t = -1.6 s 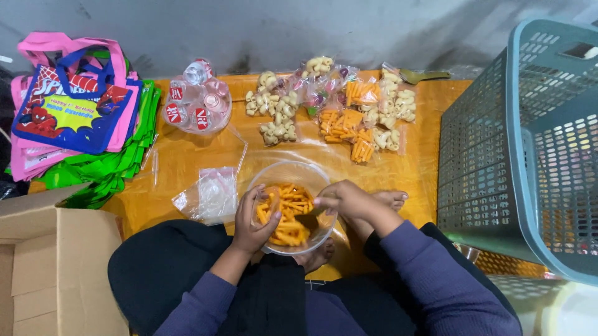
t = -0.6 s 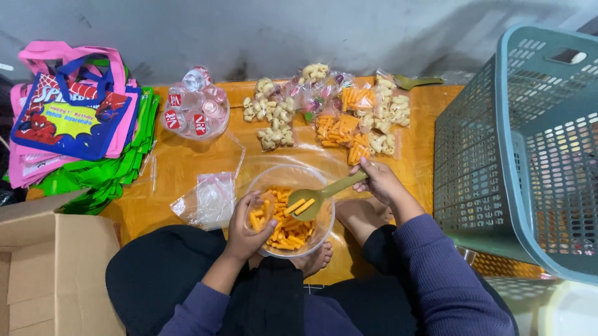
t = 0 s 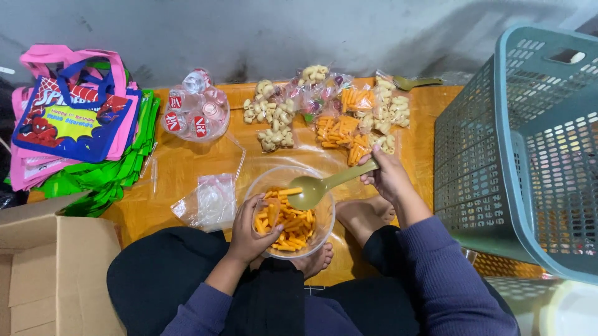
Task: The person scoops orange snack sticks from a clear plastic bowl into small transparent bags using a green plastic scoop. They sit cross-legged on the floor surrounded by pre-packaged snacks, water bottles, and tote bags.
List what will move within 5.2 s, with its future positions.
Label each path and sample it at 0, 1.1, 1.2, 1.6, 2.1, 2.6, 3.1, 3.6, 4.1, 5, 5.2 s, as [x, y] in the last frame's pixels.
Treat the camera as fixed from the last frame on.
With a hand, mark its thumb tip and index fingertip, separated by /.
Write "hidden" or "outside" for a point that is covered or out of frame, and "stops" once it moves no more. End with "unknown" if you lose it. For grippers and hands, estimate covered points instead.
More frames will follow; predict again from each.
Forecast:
green plastic scoop: [326, 184] [303, 206] [303, 207] [316, 209] [314, 182] [314, 211] [316, 213] [299, 217] [302, 212] [318, 204] [329, 187]
small clear bag of orange snack sticks: [267, 215] [265, 222] [265, 219] [256, 216] [252, 217] [258, 221] [260, 220] [254, 219] [244, 217] [251, 217] [255, 217]
left hand: [281, 227]/[264, 195] [279, 220]/[274, 203] [278, 221]/[271, 200] [270, 224]/[254, 193] [265, 224]/[250, 193] [273, 230]/[259, 197] [275, 230]/[261, 197] [266, 225]/[253, 196] [257, 223]/[242, 192] [262, 225]/[247, 194] [271, 228]/[254, 195]
right hand: [375, 146]/[361, 161] [295, 226]/[308, 225] [298, 221]/[307, 222] [345, 168]/[343, 181] [324, 186]/[319, 180] [315, 201]/[314, 204] [341, 171]/[338, 184] [309, 206]/[308, 205] [331, 181]/[328, 189] [357, 157]/[347, 175] [393, 138]/[366, 160]

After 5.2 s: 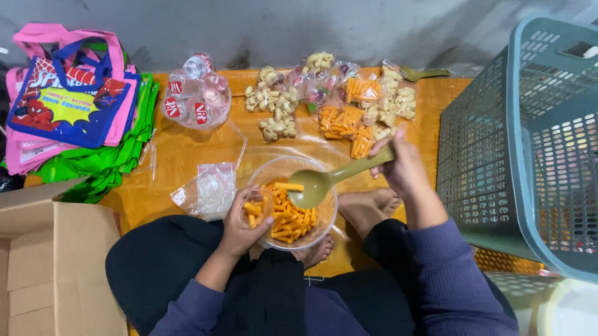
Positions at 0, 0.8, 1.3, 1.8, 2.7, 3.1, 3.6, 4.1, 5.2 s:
green plastic scoop: [332, 178] [317, 178] [297, 213] [311, 199] [315, 176] [312, 178] [316, 173] [293, 181] [314, 211]
small clear bag of orange snack sticks: [256, 207] [255, 207] [238, 206] [241, 207] [266, 207] [268, 207] [266, 206] [250, 204] [253, 205]
left hand: [272, 218]/[255, 185] [253, 205]/[251, 184] [225, 214]/[226, 185] [259, 223]/[224, 189] [288, 220]/[263, 184] [288, 220]/[264, 185] [282, 213]/[266, 187] [268, 210]/[247, 186] [271, 215]/[248, 185]
right hand: [400, 129]/[371, 152] [331, 176]/[330, 179] [315, 188]/[314, 189] [340, 163]/[336, 174] [375, 145]/[360, 159] [374, 144]/[359, 159] [365, 169]/[352, 181] [306, 200]/[299, 192] [340, 166]/[334, 179]

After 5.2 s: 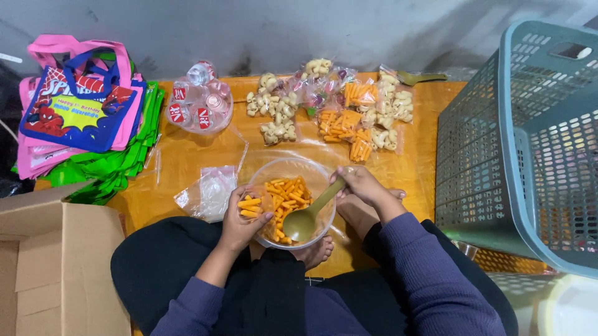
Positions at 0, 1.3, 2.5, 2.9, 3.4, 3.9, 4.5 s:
green plastic scoop: [313, 211] [322, 199] [324, 172] [322, 196] [320, 177] [309, 185] [310, 181]
left hand: [270, 214]/[248, 185] [268, 215]/[250, 187] [276, 219]/[259, 187] [277, 220]/[259, 188] [277, 219]/[259, 187] [280, 219]/[260, 186] [283, 220]/[260, 186]
right hand: [337, 166]/[332, 180] [351, 154]/[346, 171] [376, 140]/[363, 153] [359, 160]/[354, 172] [368, 144]/[357, 156] [362, 147]/[351, 161] [368, 145]/[355, 159]

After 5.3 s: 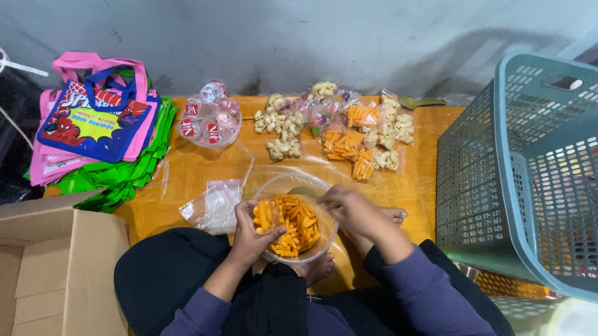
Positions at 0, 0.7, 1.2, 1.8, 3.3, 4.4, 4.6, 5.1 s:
green plastic scoop: [308, 196] hidden hidden hidden [301, 230] stops
small clear bag of orange snack sticks: [267, 217] [282, 222] [285, 228] [287, 234] [273, 234] [280, 229] stops
left hand: [284, 229]/[254, 203] [300, 251]/[273, 194] [303, 255]/[292, 214] [296, 245]/[290, 217] [267, 218]/[272, 214] [265, 215]/[273, 212] [264, 216]/[269, 217] [270, 222]/[275, 218]
right hand: [330, 213]/[320, 203] [297, 230]/[300, 224] [296, 241]/[286, 212] [296, 235]/[292, 226] [292, 217]/[294, 216] [294, 213]/[296, 212] [295, 212]/[296, 212] [292, 217]/[296, 214]

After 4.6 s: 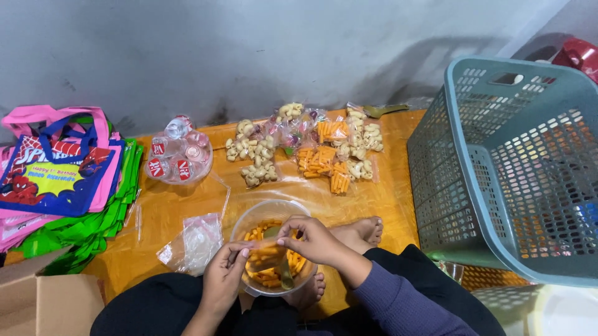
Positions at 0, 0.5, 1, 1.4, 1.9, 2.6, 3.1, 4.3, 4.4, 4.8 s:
small clear bag of orange snack sticks: [265, 258] [267, 261] [267, 263] [267, 265] [269, 259] [313, 152] stops
left hand: [246, 250]/[252, 250] [254, 255]/[258, 250] [256, 257]/[261, 254] [261, 258]/[263, 253] [247, 253]/[252, 255] [324, 276]/[321, 282] [317, 266]/[319, 277] unknown
right hand: [278, 241]/[279, 240] [275, 246]/[279, 243] [269, 255]/[271, 252] [268, 254]/[268, 251] [280, 245]/[288, 243] [376, 199]/[376, 204] [360, 206]/[358, 209] [520, 259]/[497, 259] [495, 320]/[478, 317] outside

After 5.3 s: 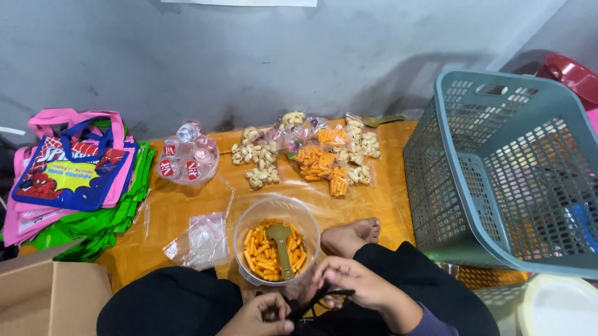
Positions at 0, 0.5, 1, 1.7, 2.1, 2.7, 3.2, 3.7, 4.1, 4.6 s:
clear plastic bowl of snack sticks: [277, 240] [277, 240] [276, 237] [259, 241] [258, 241] [260, 242] [259, 243] [259, 243] [259, 243] [261, 249]
black eyeglasses: [318, 299] [505, 280] [491, 290] [478, 299] [482, 300] hidden hidden hidden hidden hidden
bunch of empty clear plastic bags: [204, 240] [204, 240] [204, 240] [204, 240] [204, 240] [204, 240] [205, 235] [206, 240] [206, 242] [216, 234]
left hand: [294, 325]/[281, 317] [227, 261]/[227, 255] [245, 250]/[241, 232] [222, 248]/[217, 237] [225, 249]/[221, 236] [212, 243]/[220, 236] [208, 241]/[188, 232] [188, 250]/[182, 239] [180, 245]/[180, 249] [216, 238]/[206, 243]
right hand: [325, 274]/[316, 281] [541, 293]/[542, 286] [425, 285]/[425, 287] [467, 298]/[473, 293] [480, 308]/[477, 287] [448, 265]/[458, 280] [441, 283]/[441, 269] [387, 249]/[381, 237] [346, 258]/[341, 252] [278, 293]/[260, 276]

